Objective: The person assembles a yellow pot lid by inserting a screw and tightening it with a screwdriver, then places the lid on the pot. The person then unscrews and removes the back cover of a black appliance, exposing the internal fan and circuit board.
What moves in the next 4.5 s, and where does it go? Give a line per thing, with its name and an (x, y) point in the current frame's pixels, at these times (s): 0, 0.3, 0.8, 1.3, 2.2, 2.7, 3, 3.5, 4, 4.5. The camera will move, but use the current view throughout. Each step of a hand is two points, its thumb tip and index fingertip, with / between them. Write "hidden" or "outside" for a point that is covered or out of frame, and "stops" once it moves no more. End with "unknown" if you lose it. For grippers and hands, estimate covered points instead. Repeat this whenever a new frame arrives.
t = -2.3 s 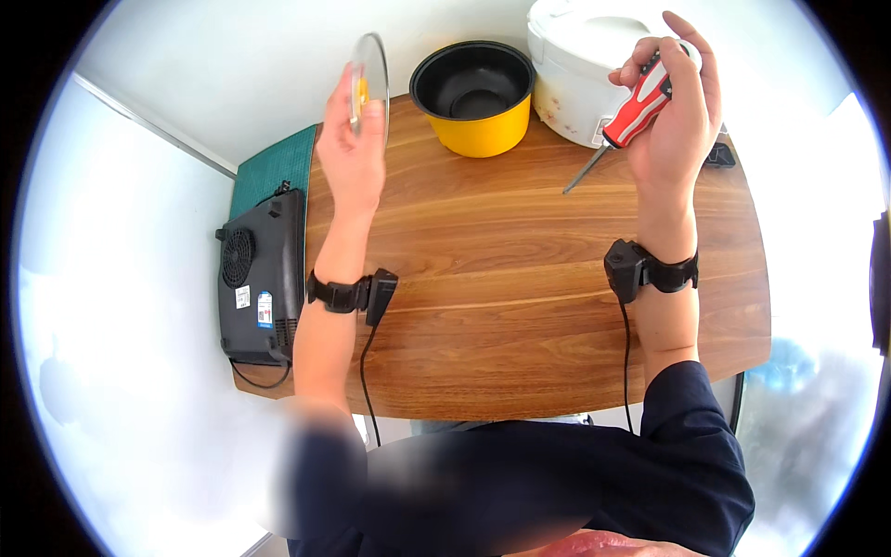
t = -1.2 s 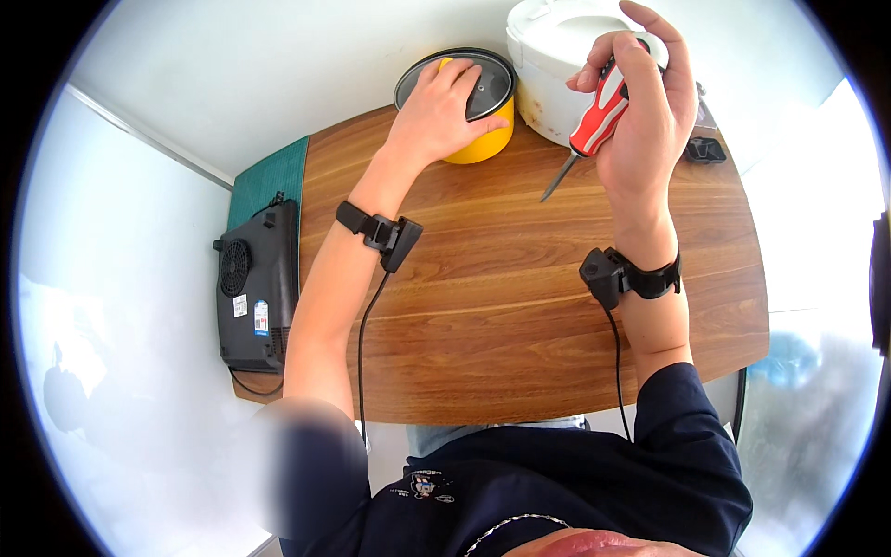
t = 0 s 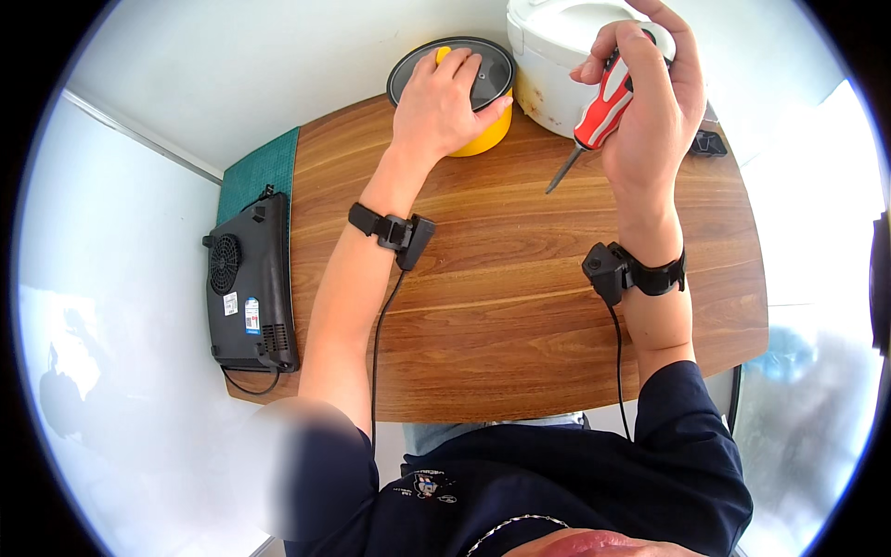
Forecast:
glass pot lid with yellow knob: (451, 77) (441, 76) (441, 76) (420, 84) (417, 90) (429, 109) (446, 132) (448, 139) (443, 142) (439, 141)
yellow pot: (462, 111) (462, 111) (462, 111) (437, 113) (434, 117) (443, 137) (458, 157) stops
stars-and-stripes screwdriver: (604, 110) (594, 101) (515, 103) (465, 147) (439, 141) (459, 125) (435, 137) (373, 173) (372, 177) (333, 181)
left hand: (501, 98)/(478, 59) (501, 98)/(471, 47) (374, 104)/(364, 88) (363, 111)/(361, 94) (356, 120)/(353, 102) (348, 128)/(366, 107) (361, 126)/(390, 119) (361, 139)/(391, 130) (353, 145)/(381, 137) (345, 146)/(374, 134)
right hand: (635, 23)/outside (626, 15)/outside (511, 36)/(511, 11) (418, 116)/(422, 91) (404, 128)/(411, 91) (442, 69)/(470, 8) (447, 97)/(464, 24) (369, 154)/(381, 91) (378, 163)/(379, 119) (329, 173)/(317, 107)

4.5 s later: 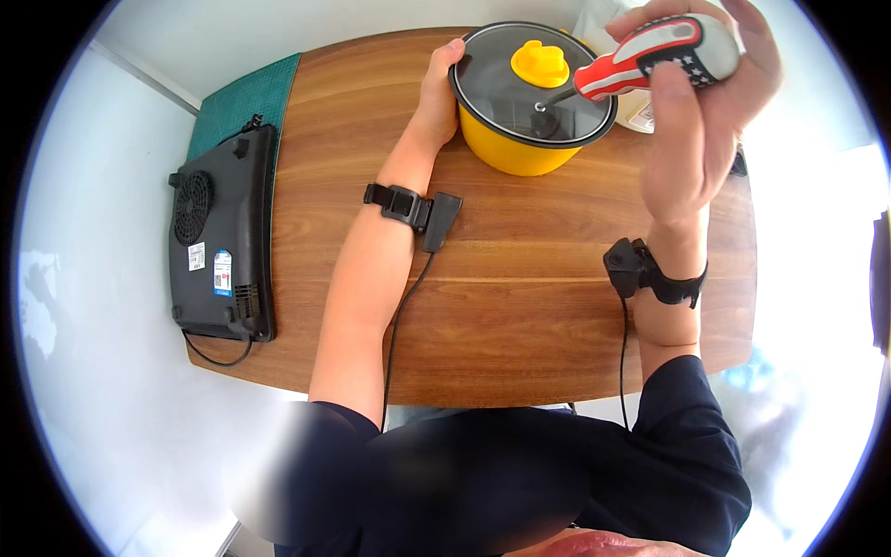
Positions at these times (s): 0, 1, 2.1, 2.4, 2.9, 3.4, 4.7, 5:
stars-and-stripes screwdriver: (629, 65) (564, 54) (591, 61) (590, 62) (619, 77) (618, 77) (606, 85) (610, 90)
left hand: (455, 42)/(491, 43) (447, 53)/(483, 55) (460, 51)/(494, 53) (456, 53)/(490, 56) (465, 52)/(499, 55) stops
right hand: (674, 55)/outside (594, 18)/outside (630, 23)/outside outside (652, 28)/outside (636, 36)/outside (642, 49)/outside (639, 39)/outside

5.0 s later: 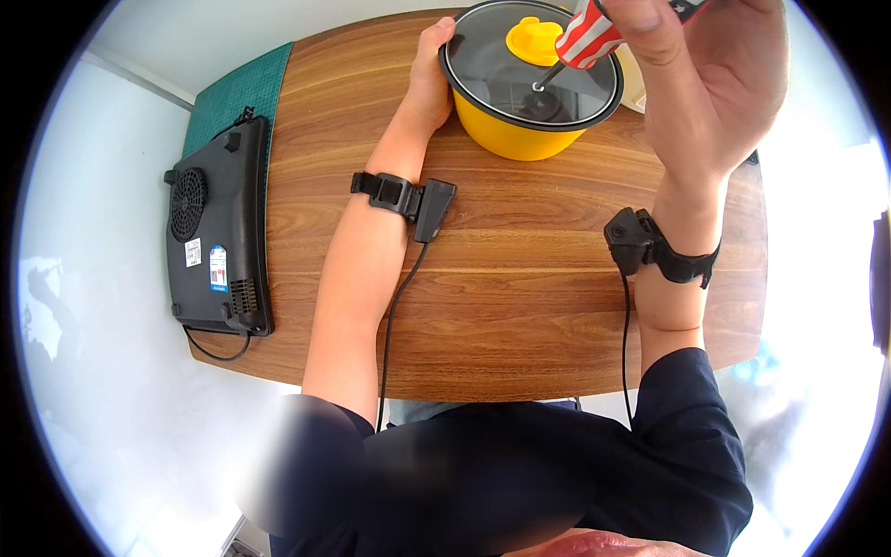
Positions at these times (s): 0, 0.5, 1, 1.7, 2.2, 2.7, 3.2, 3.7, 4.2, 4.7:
stars-and-stripes screwdriver: (596, 31) (598, 24) (597, 28) (599, 27) (599, 27) (600, 35) (597, 33) (593, 32) (580, 26) outside
left hand: (446, 20)/(487, 25) (446, 19)/(490, 25) (449, 22)/(491, 26) (447, 21)/(489, 24) (448, 22)/(482, 30) (449, 22)/(480, 33) (448, 24)/(492, 27) (444, 22)/(491, 25) (440, 23)/(485, 21) (443, 8)/outside

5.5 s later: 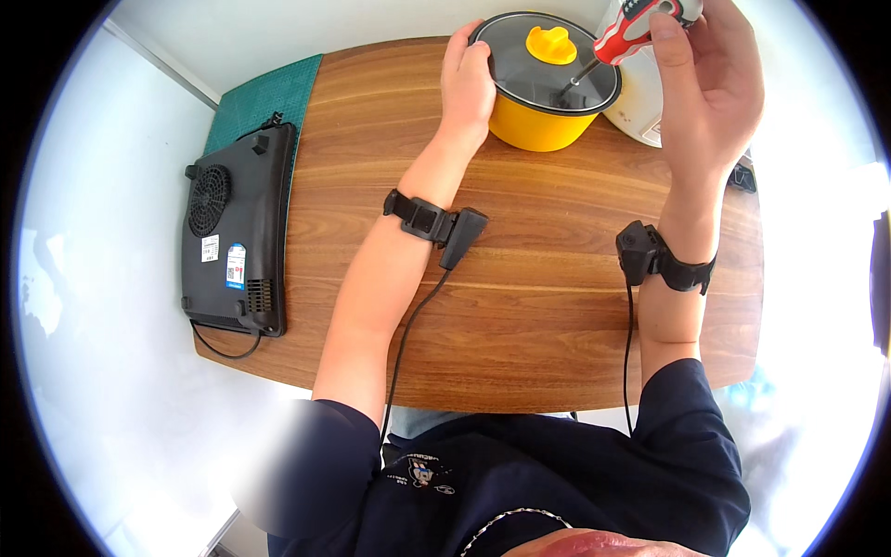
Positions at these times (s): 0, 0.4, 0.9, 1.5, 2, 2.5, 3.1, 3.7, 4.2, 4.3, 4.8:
glass pot lid with yellow knob: (544, 61) (545, 60) (542, 61) (543, 54) (538, 45) (537, 43) (543, 39) (555, 56) stops
yellow pot: (540, 96) (542, 94) (541, 95) (541, 87) (538, 78) (537, 76) (541, 73) (552, 96) stops
stars-and-stripes screwdriver: (628, 32) (626, 34) (629, 35) (618, 30) (618, 29) (640, 23) (685, 110) (839, 295) (838, 425) (840, 431) (839, 379)
black induction cooker: (237, 231) (237, 231) (237, 231) (237, 231) (237, 231) (237, 231) (237, 231) (237, 231) (237, 231) (237, 231) (226, 304)
left hand: (478, 46)/(487, 23) (468, 49)/(468, 31) (516, 81)/(478, 38) (545, 100)/(469, 36) (541, 82)/(467, 22) (541, 79)/(474, 20) (541, 77)/(476, 22) (562, 163)/(483, 86) (363, 201)/(337, 156) (302, 203)/(282, 172) (273, 187)/(265, 175)
right hand: (664, 15)/outside (659, 12)/outside (661, 19)/outside (649, 24)/outside (652, 18)/outside (688, 23)/outside (746, 43)/(733, 5) unknown

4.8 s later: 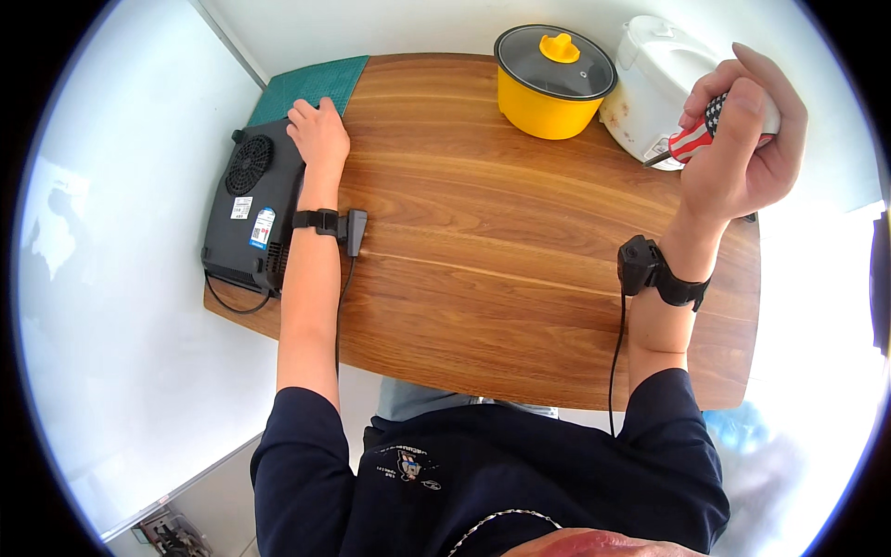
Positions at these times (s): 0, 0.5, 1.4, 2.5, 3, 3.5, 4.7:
stars-and-stripes screwdriver: (700, 134) (662, 130) (646, 71) (704, 284) (545, 143) (548, 114) (696, 165)
black induction cooker: (265, 205) (275, 202) (308, 182) (417, 295) (355, 254) (385, 233) (516, 260)
black power cord with plug: (234, 311) (234, 311) (234, 311) (234, 311) (234, 311) (234, 311) (397, 134)
left hand: (327, 124)/(324, 114) (362, 146)/(358, 114) (420, 176)/(433, 143) (540, 327)/(563, 309) (499, 306)/(512, 286) (517, 303)/(531, 283) (501, 125)/(510, 116)
right hand: (748, 83)/(734, 46) (701, 63)/(688, 27) (667, 4)/outside (749, 221)/(743, 175) (535, 62)/(530, 30) (534, 46)/(532, 21) (687, 95)/(692, 81)

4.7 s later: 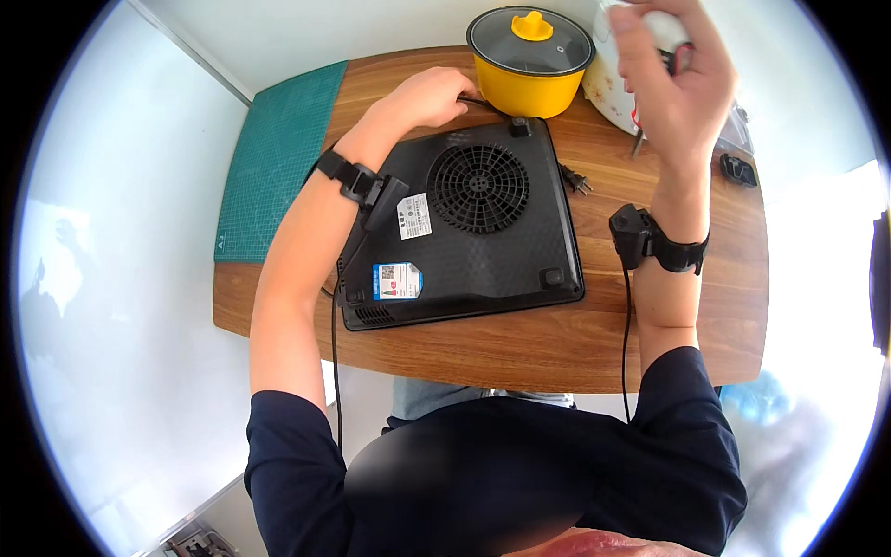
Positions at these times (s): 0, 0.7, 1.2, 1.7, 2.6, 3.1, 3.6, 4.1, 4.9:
stars-and-stripes screwdriver: (649, 91) (569, 128) (572, 123) (536, 109) (572, 91) (530, 100) (462, 153) (377, 191) (598, 299)
black induction cooker: (459, 226) (463, 217) (474, 212) (438, 198) (482, 172) (421, 200) (324, 273) (268, 309) (433, 327)
black power cord with plug: (359, 128) (364, 121) (373, 116) (354, 115) (469, 17) (273, 65) (188, 192) (223, 185) (223, 185)
left hand: (462, 105)/(472, 95) (475, 104)/(475, 96) (476, 94)/(477, 88) (450, 87)/(450, 77) (467, 19)/(460, 2) (276, 63)/(268, 67) (189, 189)/(177, 183) (303, 382)/(293, 327) (461, 397)/(476, 344)
right hand: (616, 15)/(619, 0) (524, 122)/(510, 103) (531, 126)/(520, 109) (501, 112)/(485, 99) (539, 92)/(524, 83) (490, 111)/(475, 90) (418, 164)/(409, 133) (360, 198)/(353, 169) (590, 236)/(613, 202)

